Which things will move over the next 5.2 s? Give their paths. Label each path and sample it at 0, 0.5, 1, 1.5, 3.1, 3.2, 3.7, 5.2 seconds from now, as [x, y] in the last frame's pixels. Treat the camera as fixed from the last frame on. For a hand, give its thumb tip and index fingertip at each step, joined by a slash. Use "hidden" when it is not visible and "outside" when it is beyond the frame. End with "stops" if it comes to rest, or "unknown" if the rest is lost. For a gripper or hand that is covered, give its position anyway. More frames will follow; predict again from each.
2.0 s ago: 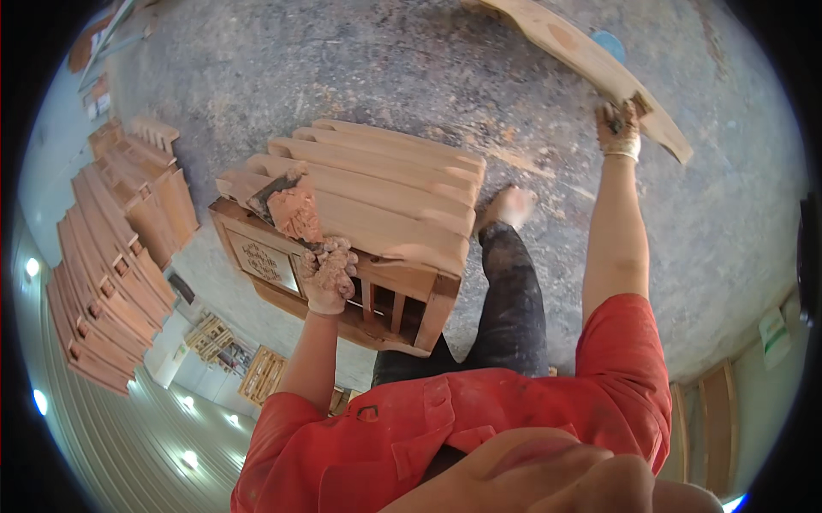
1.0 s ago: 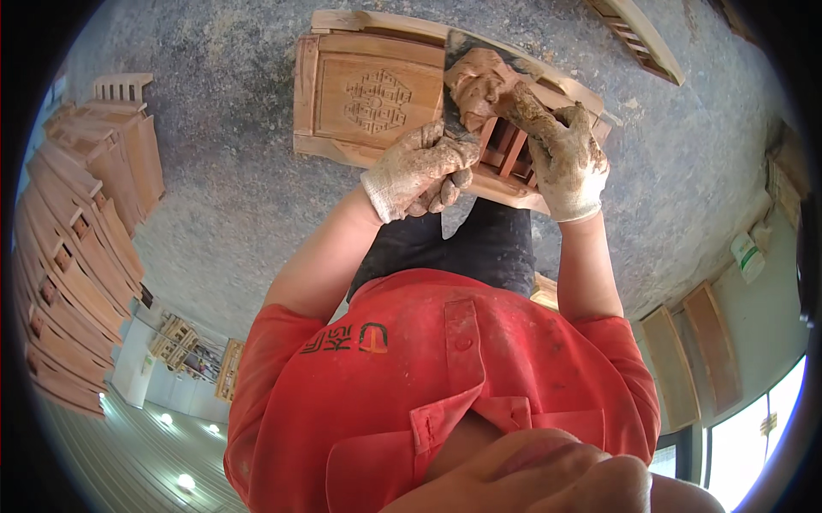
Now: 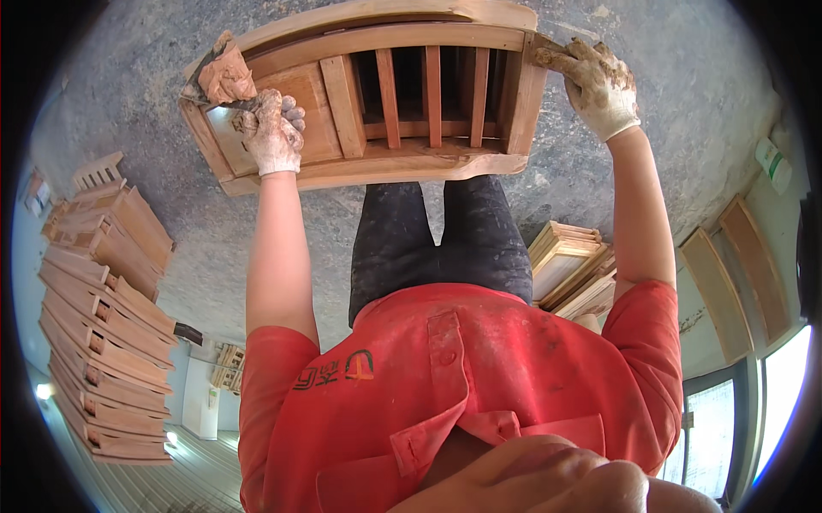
wide putty knife loaded with wood filler: [225, 77] [223, 79] [224, 79] [229, 72] [224, 71] [224, 72] [224, 77] [190, 112]
small filler-stained scraper: [550, 54] [548, 57] [576, 60] [545, 88] [523, 177] [522, 173] [470, 189] [363, 62]
left hand: [274, 97]/[270, 97] [276, 97]/[272, 97] [276, 97]/[272, 96] [280, 95]/[275, 95] [278, 87]/[274, 90] [278, 87]/[272, 90] [285, 87]/[274, 91] [222, 127]/[216, 127]
right hand: [574, 69]/[552, 55] [577, 65]/[548, 60] [587, 88]/[568, 62] [558, 112]/[543, 84] [540, 195]/[532, 169] [540, 193]/[530, 167] [471, 212]/[472, 184] [369, 91]/[368, 62]

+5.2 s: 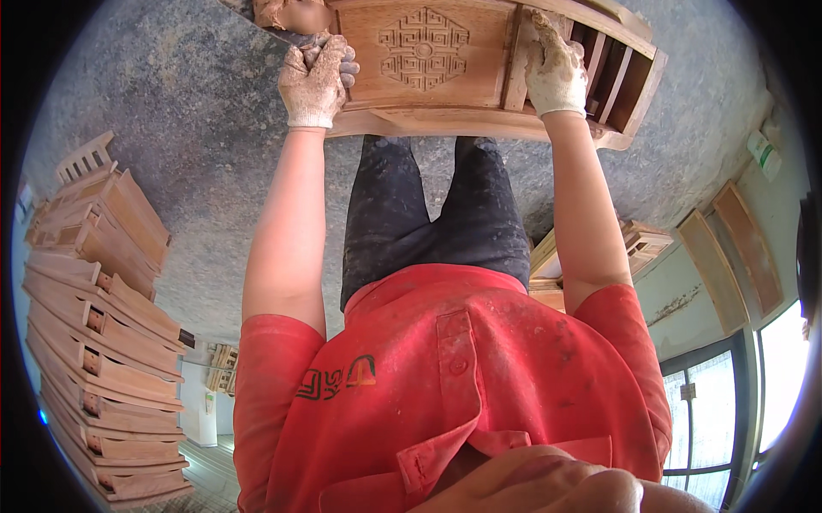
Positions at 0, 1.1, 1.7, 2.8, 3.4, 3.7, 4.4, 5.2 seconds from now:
wide putty knife loaded with wood filler: [293, 17] [303, 43] [304, 42] [281, 11] [278, 16] [234, 84] [284, 82] [278, 110]
small filler-stained scraper: [534, 23] [535, 93] [529, 98] [538, 28] [530, 45] [419, 1] outside [347, 88]
left hand: [340, 44]/[326, 44] [337, 43]/[329, 41] [338, 44]/[328, 41] [336, 45]/[326, 47] [326, 50]/[317, 49] [298, 102]/[290, 101] [340, 115]/[324, 112] [329, 132]/[322, 132]
right hand: [537, 51]/[536, 24] [556, 111]/[538, 95] [552, 114]/[529, 106] [542, 60]/[537, 28] [533, 70]/[524, 36] [437, 38]/[413, 10] outside [365, 86]/[342, 90]

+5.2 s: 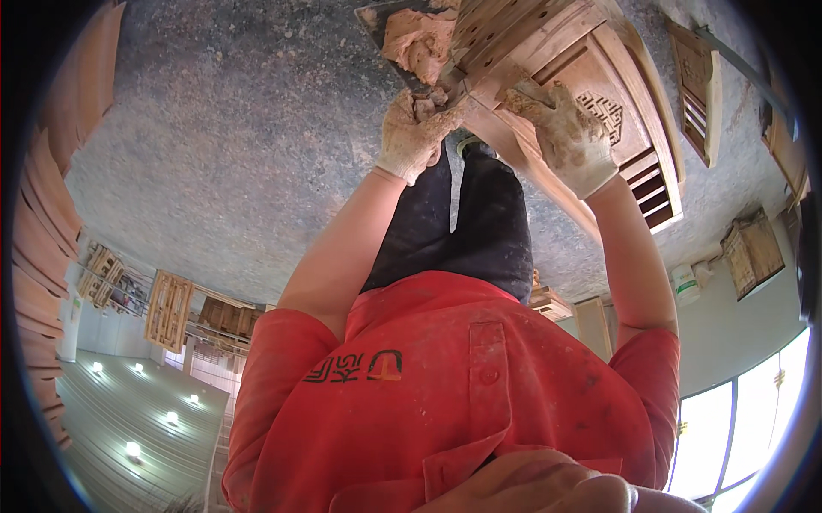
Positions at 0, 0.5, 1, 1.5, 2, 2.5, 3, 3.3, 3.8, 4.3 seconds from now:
wide putty knife loaded with wood filler: [419, 42] [419, 49] [416, 51] [381, 64] [362, 80] [363, 76] [430, 7] [477, 11] outside [487, 3]
small filler-stained scraper: [524, 99] [546, 66] [594, 25] [483, 126] [494, 132] [486, 153] [575, 223] [614, 270] [628, 240] [645, 275]
carved wooden armrest panel with slats: [597, 135] [597, 135] [597, 135] [597, 135] [597, 135] [597, 135] [597, 135] [597, 135] [592, 160] [624, 218]
left hand: [460, 112]/[444, 102] [464, 109]/[444, 100] [462, 110]/[447, 101] [432, 117]/[420, 108] [410, 131]/[401, 118] [408, 132]/[399, 117] [455, 92]/[440, 72] [476, 77]/[461, 65] [449, 63]/[435, 47] [454, 104]/[445, 70]
right hand: [540, 113]/[520, 96] [560, 108]/[541, 82] [632, 46]/[613, 29] [502, 157]/[475, 132] [506, 165]/[489, 137] [502, 188]/[486, 158] [565, 243]/[581, 223] [600, 266]/[615, 264] [620, 238]/[621, 233] [638, 275]/[637, 268]

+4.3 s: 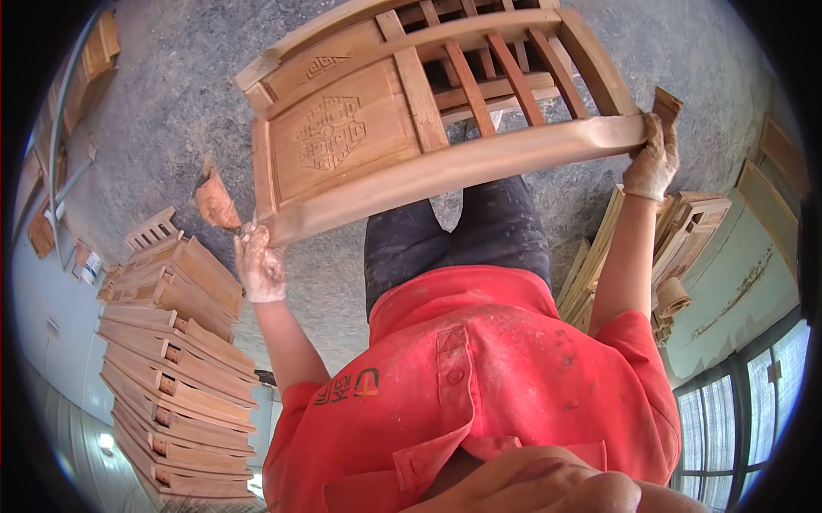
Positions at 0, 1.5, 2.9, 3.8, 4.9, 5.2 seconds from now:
wide putty knife loaded with wood filler: [217, 203] [161, 237] [156, 188] outside outside outside
small filler-stained scraper: [665, 106] [410, 162] [418, 94] [644, 173] [646, 70] [650, 69]
carved wooden armrest panel with slats: [424, 128] [320, 146] [303, 145] [453, 72] [436, 42] [434, 41]
left hand: [259, 231]/[249, 222] [203, 232]/[197, 226] [203, 189]/[192, 190] [440, 27]/[426, 1] [339, 39]/[326, 31] [334, 35]/[326, 29]
right hand: [653, 116]/[648, 108] [436, 196]/[397, 165] [457, 125]/[416, 96] [639, 194]/[650, 163] [649, 99]/[645, 60] [659, 91]/[657, 62]

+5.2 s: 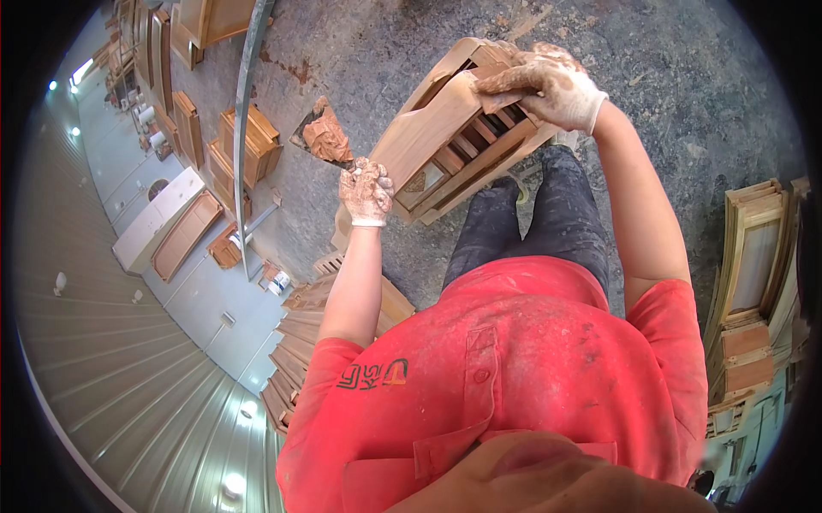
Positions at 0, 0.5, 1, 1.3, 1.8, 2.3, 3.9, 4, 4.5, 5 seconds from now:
wide putty knife loaded with wood filler: [325, 137] [324, 138] [319, 124] [312, 108] [315, 110] [319, 115] [329, 168] [331, 167] [336, 148] [332, 132]
small filler-stained scraper: [493, 92] [494, 88] [562, 112] [529, 146] [501, 108] [508, 91] [470, 156] [470, 157] [473, 194] [493, 182]
carved wooden armrest panel with slats: [414, 145] [417, 143] [416, 136] [402, 140] [389, 150] [386, 154] [403, 167] [403, 166] [411, 155] [420, 138]
left hand: [359, 169]/[357, 166] [354, 169]/[357, 165] [364, 157]/[355, 152] [354, 135]/[346, 128] [360, 135]/[352, 130] [366, 143]/[357, 138] [365, 199]/[362, 197] [367, 201]/[364, 198] [373, 187]/[370, 178] [371, 167]/[369, 159]
right hand: [526, 95]/[494, 81] [523, 85]/[499, 79] [571, 128]/[560, 111] [539, 154]/[531, 133] [510, 124]/[504, 112] [508, 97]/[511, 91] [469, 162]/[466, 148] [470, 162]/[466, 149] [471, 192]/[472, 186] [496, 196]/[496, 188]

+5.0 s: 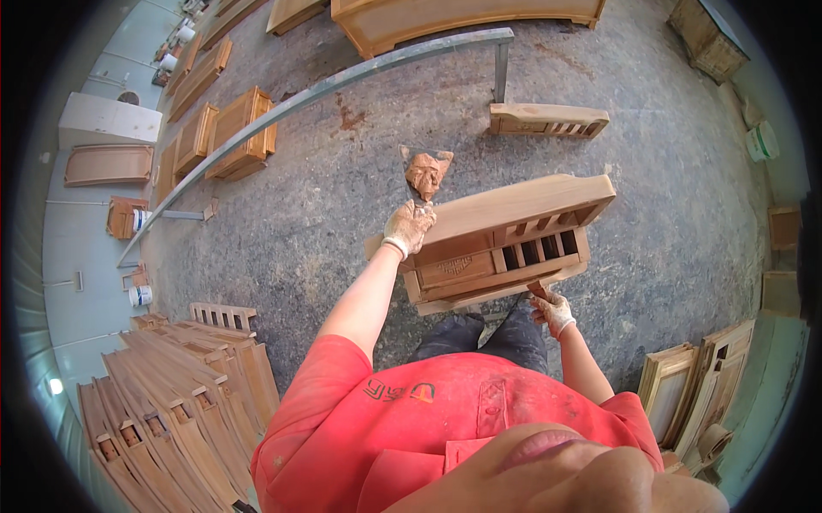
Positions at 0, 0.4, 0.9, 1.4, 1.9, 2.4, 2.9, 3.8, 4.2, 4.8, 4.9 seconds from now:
wide putty knife loaded with wood filler: [425, 174] [420, 177] [416, 174] [414, 173] [419, 168] [419, 183] [416, 185] [424, 190] [457, 168] [441, 170] [416, 174]
small filler-stained scraper: [537, 290] [539, 294] [543, 287] [523, 280] [503, 256] [550, 240] [586, 224] [522, 234] [510, 235] [557, 235] [586, 243]
carved wooden armrest panel with slats: [495, 231] [490, 228] [491, 225] [481, 229] [472, 228] [499, 230] [495, 234] [479, 222] [491, 214] [497, 214] [495, 220]
left hand: [428, 228]/[434, 220] [422, 229]/[427, 221] [416, 231]/[427, 220] [411, 231]/[424, 222] [420, 211]/[418, 203] [417, 232]/[417, 227] [415, 236]/[415, 230] [406, 231]/[401, 225] [433, 206]/[433, 201] [417, 205]/[421, 197] [405, 206]/[412, 193]
right hand: [536, 301]/[534, 296] [537, 306]/[532, 292] [540, 299]/[542, 282] [519, 292]/[524, 277] [499, 271]/[510, 254] [547, 250]/[544, 240] [579, 241]/[586, 224] [508, 242]/[510, 231] [497, 243]/[499, 231] [548, 238]/[548, 232] [581, 241]/[576, 236]

